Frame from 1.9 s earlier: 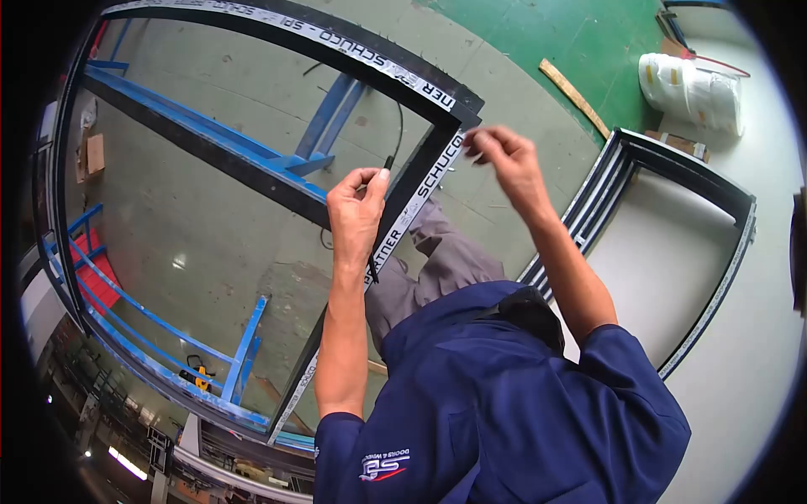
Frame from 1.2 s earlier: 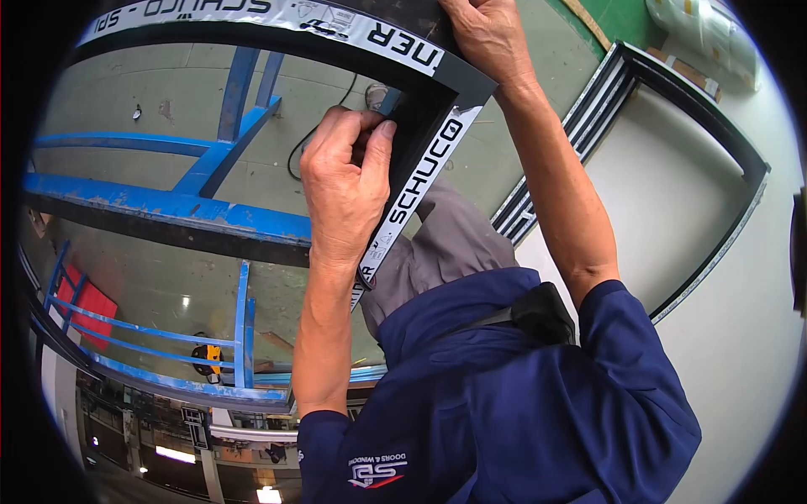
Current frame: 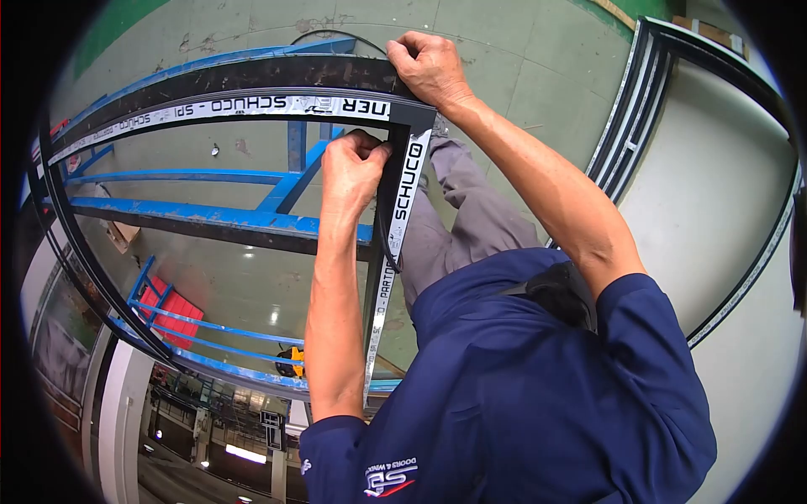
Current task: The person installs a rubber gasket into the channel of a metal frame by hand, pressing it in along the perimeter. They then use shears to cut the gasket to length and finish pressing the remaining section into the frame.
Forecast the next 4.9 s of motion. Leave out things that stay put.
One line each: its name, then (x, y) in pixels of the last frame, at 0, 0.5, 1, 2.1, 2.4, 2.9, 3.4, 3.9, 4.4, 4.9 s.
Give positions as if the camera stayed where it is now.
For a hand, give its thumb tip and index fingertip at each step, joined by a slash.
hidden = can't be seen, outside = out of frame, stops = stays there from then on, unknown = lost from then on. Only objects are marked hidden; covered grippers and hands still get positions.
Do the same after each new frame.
left hand: (386, 149)/(381, 151) (383, 147)/(379, 150) (382, 143)/(376, 152) (385, 154)/(378, 160) (385, 158)/(377, 163) (384, 166)/(376, 174) (381, 177)/(374, 182) (380, 187)/(372, 196) (379, 198)/(370, 206) (377, 209)/(370, 215)

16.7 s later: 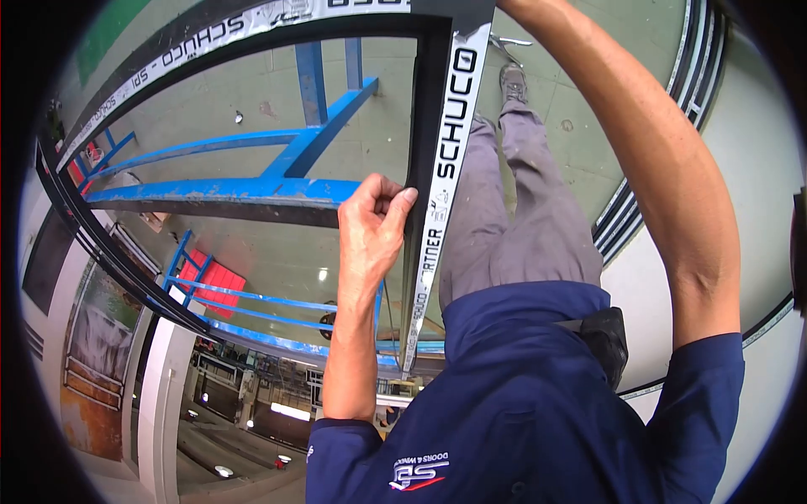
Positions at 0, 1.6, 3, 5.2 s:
black rubber gasket strip: hidden (411, 154) (413, 131) hidden

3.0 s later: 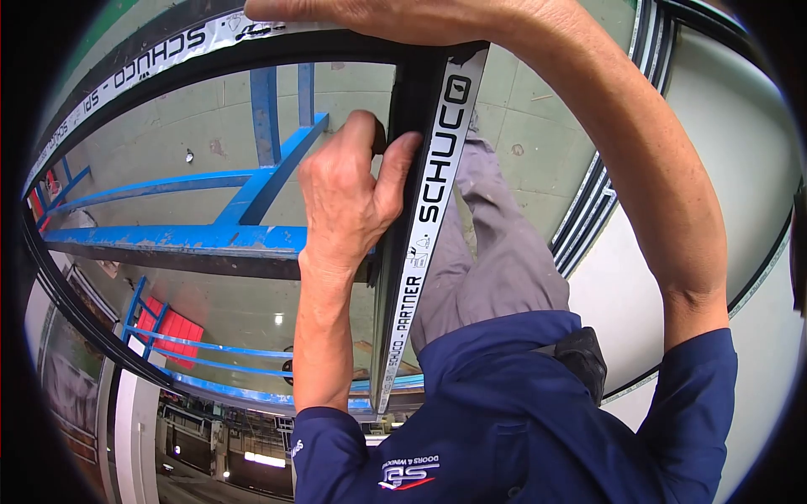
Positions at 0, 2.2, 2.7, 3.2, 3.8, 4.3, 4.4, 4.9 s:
black rubber gasket strip: (386, 170) hidden (382, 244) (386, 257) (385, 249) (375, 261) (383, 249) (323, 307)

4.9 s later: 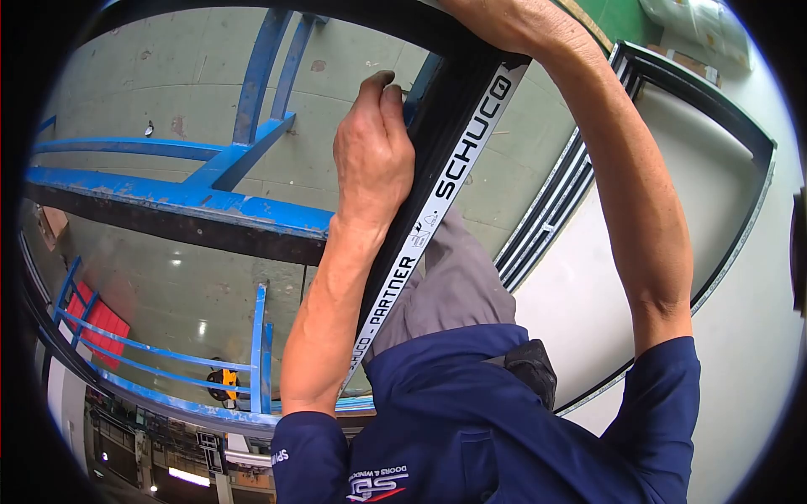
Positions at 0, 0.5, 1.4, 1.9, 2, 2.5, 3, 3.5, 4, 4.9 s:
black rubber gasket strip: (304, 283) (295, 285) (316, 277) (359, 244) (363, 231) (367, 221) (367, 223) (366, 209) (374, 204) (350, 282)
black metal window frame with white Schuco tape: (462, 134) (465, 132) (467, 131) (457, 123) (458, 140) (458, 132) (447, 131) (438, 188) (425, 204) (425, 204)
left hand: (391, 87)/(391, 80) (357, 86)/(391, 95) (351, 287)/(343, 273) (366, 247)/(357, 236) (369, 237)/(361, 228) (372, 225)/(360, 227) (373, 219)/(358, 225) (376, 211)/(357, 211) (380, 214)/(362, 214) (344, 315)/(331, 316)
right hand: outside outside outside outside outside outside outside (384, 39)/outside (379, 132)/(381, 68) (371, 213)/(369, 196)

